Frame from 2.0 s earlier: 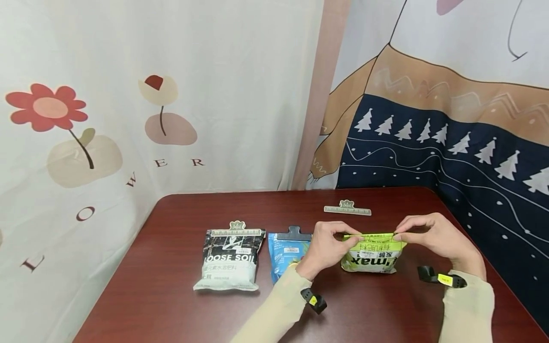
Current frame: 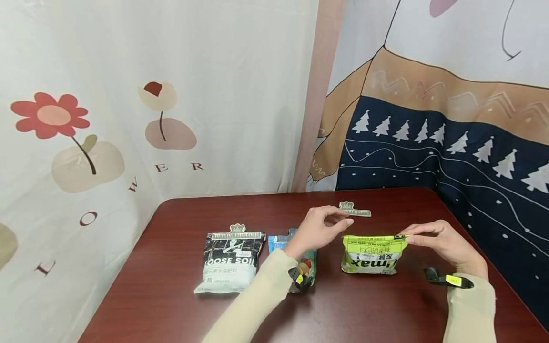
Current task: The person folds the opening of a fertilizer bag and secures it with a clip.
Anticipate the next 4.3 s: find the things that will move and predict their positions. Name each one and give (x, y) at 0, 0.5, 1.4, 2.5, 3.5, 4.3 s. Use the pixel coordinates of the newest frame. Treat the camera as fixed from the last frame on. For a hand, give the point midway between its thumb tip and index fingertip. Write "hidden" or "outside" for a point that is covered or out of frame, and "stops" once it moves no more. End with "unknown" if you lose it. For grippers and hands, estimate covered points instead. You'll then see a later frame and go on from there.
left hand: (345, 221) (346, 211) (341, 206) (340, 204) (341, 210) (334, 208)

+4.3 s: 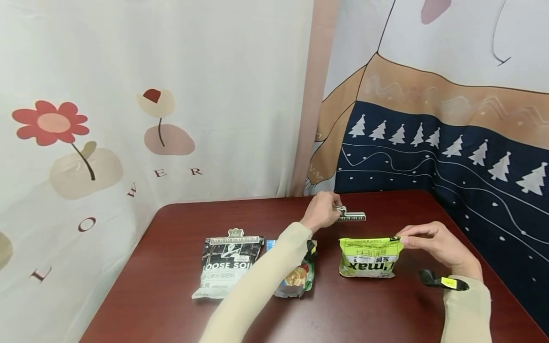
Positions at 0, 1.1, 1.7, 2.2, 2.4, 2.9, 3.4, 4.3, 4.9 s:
long pale green bag clip: (343, 215) (345, 219) (356, 228) (366, 235) (368, 236) (372, 237) (377, 241) (377, 242) (373, 239)
left hand: (331, 211) (332, 214) (341, 223) (352, 232) (356, 233) (363, 236) (370, 239) (369, 243) (341, 244)

